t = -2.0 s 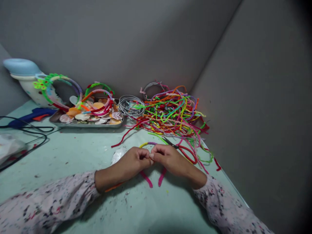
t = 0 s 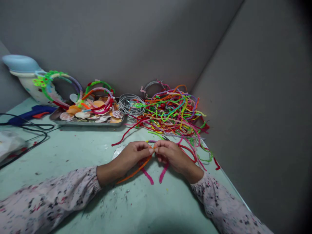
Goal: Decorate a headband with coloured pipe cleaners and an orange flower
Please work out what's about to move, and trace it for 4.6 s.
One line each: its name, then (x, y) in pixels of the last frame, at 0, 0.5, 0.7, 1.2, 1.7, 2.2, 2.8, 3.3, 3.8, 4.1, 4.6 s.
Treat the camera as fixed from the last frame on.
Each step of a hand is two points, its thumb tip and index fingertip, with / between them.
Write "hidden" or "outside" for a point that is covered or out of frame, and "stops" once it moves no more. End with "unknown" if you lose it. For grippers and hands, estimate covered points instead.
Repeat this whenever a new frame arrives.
orange pipe cleaner: (145, 163) (145, 158) (148, 160) (155, 159) (158, 160) (153, 154) (151, 154) (149, 149) (148, 145) stops
left hand: (155, 150)/(152, 154) (152, 145)/(151, 147) (151, 145)/(149, 149) (150, 147)/(146, 151) (151, 149)/(147, 152) (149, 145)/(145, 152) (150, 147)/(146, 153) (151, 148)/(150, 153) (152, 145)/(149, 150) stops
right hand: (156, 151)/(155, 151) (148, 154)/(149, 157) (150, 156)/(151, 159) (154, 156)/(154, 158) (154, 151)/(154, 152) (154, 148)/(152, 148) (152, 148)/(153, 148) (151, 147)/(152, 145) (152, 147)/(151, 144) (152, 148)/(150, 145) (153, 147)/(151, 149)

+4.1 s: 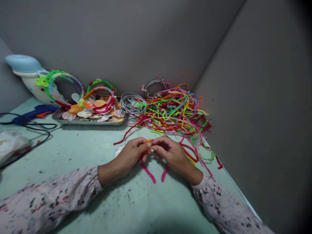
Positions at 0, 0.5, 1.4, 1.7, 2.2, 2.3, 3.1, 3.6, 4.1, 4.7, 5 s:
orange pipe cleaner: (149, 142) (150, 143) (150, 144) (150, 144) (150, 144) (150, 144) (156, 154) (150, 144) (153, 147) (152, 146) (151, 144)
left hand: (153, 144)/(151, 150) (153, 146)/(150, 150) (154, 145)/(151, 151) (155, 147)/(150, 151) (152, 146)/(149, 153) (153, 147)/(149, 152) (152, 157)/(153, 157) (153, 147)/(149, 153) (154, 152)/(151, 153) (154, 150)/(152, 152) (154, 147)/(151, 150)
right hand: (154, 147)/(152, 144) (155, 146)/(153, 148) (155, 145)/(155, 147) (155, 147)/(155, 148) (156, 150)/(152, 148) (157, 150)/(153, 149) (159, 154)/(159, 158) (158, 151)/(153, 149) (158, 151)/(157, 154) (157, 148)/(157, 153) (157, 149)/(155, 150)

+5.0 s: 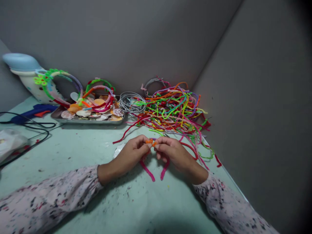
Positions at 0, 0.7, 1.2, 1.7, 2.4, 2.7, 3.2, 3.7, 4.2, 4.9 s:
orange pipe cleaner: (151, 142) (149, 143) (151, 147) (151, 147) (149, 147) (150, 148) (152, 146) (152, 148) (152, 150) (152, 154)
left hand: (153, 144)/(150, 148) (152, 148)/(150, 152) (149, 147)/(150, 149) (149, 149)/(149, 151) (149, 141)/(149, 143) (151, 141)/(151, 144) (151, 141)/(150, 147) (150, 146)/(150, 148) (150, 148)/(150, 149) (149, 153)/(151, 152)
right hand: (156, 147)/(154, 148) (157, 147)/(154, 147) (154, 150)/(153, 151) (153, 149)/(151, 150) (152, 147)/(151, 146) (151, 147)/(150, 145) (154, 147)/(153, 146) (154, 151)/(152, 150) (154, 152)/(153, 152) (154, 155)/(154, 154)

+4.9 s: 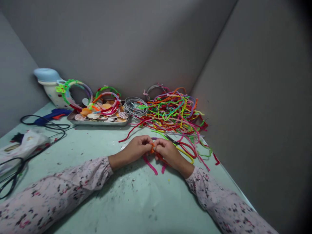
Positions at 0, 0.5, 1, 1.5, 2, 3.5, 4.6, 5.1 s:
orange pipe cleaner: (153, 149) (153, 148) (152, 149) (151, 149) (152, 149) (153, 149) (151, 146) (152, 142)
left hand: (151, 148)/(153, 148) (155, 142)/(154, 145) (154, 142)/(152, 145) (154, 142)/(152, 145) (154, 142)/(152, 146) (153, 144)/(153, 146) (154, 149)/(152, 152) (156, 145)/(156, 145)
right hand: (155, 150)/(155, 149) (156, 148)/(155, 147) (154, 147)/(153, 147) (154, 148)/(153, 147) (154, 148)/(153, 147) (156, 144)/(155, 145) (157, 149)/(155, 148) (158, 141)/(158, 142)

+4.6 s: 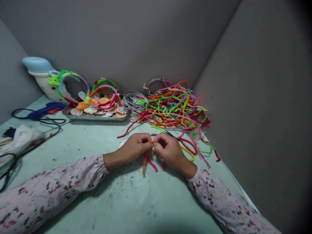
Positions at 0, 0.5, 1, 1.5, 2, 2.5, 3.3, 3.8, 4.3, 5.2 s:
orange pipe cleaner: (151, 143) (152, 138) (151, 139) (150, 140) (152, 139) (152, 139) (151, 137) (151, 137) (153, 137) (150, 135)
left hand: (153, 146)/(151, 149) (156, 142)/(156, 141) (152, 141)/(153, 145) (151, 145)/(153, 148) (154, 143)/(153, 147) (154, 143)/(153, 147) (153, 141)/(150, 145) (153, 141)/(150, 146) (154, 140)/(154, 144) (151, 134)/(151, 134)
right hand: (157, 146)/(155, 145) (158, 137)/(158, 139) (156, 139)/(156, 140) (154, 138)/(153, 140) (155, 137)/(154, 137) (156, 136)/(155, 140) (156, 136)/(156, 140) (156, 136)/(157, 142) (157, 134)/(156, 138) (151, 142)/(155, 149)

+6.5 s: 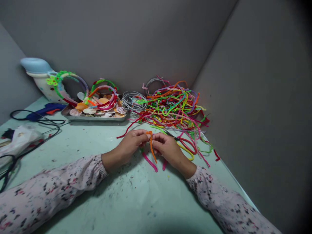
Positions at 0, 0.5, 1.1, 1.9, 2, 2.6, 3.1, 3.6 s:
right hand: (151, 143)/(151, 142) (152, 143)/(151, 141) (151, 143)/(152, 147) (155, 138)/(154, 140) (155, 138)/(154, 139) (153, 142)/(149, 140) (156, 141)/(151, 141) (158, 140)/(153, 142)

